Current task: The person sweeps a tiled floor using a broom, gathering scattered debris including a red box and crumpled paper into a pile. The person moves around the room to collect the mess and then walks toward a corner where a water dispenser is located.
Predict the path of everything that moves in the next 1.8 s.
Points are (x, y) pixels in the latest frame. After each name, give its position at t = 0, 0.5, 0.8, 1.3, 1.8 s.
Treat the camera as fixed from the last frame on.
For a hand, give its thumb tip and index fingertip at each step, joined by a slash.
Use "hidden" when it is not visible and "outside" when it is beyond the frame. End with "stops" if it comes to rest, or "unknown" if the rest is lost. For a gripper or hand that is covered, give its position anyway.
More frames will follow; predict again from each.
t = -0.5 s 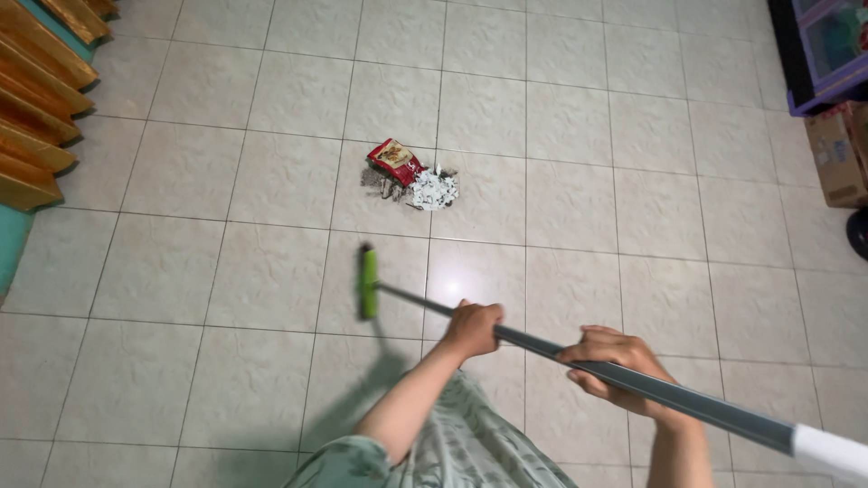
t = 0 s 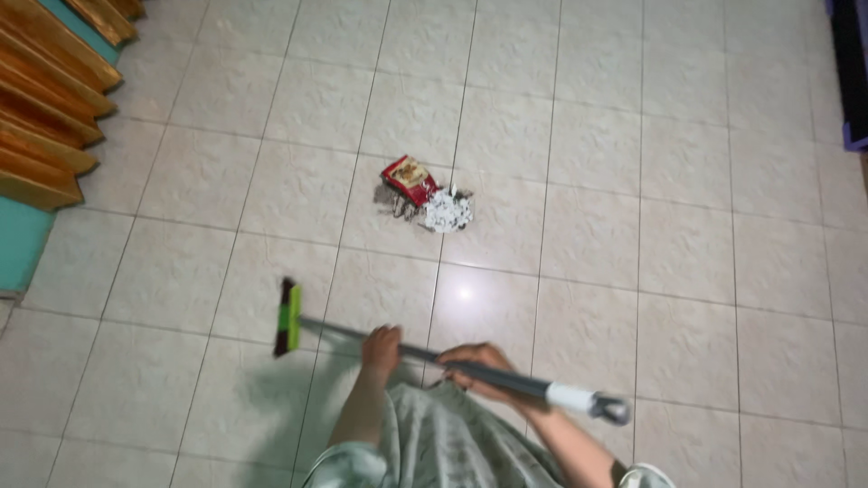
green broom with gray handle: (414, 352) (494, 297) (358, 271) (409, 252) (392, 204)
left hand: (398, 341)/(402, 331) (474, 294)/(477, 289) (349, 279)/(351, 271) (403, 259)/(410, 255) (388, 222)/(390, 219)
right hand: (448, 373)/(442, 361) (524, 322)/(524, 312) (382, 276)/(381, 269) (414, 259)/(415, 248) (417, 198)/(415, 192)

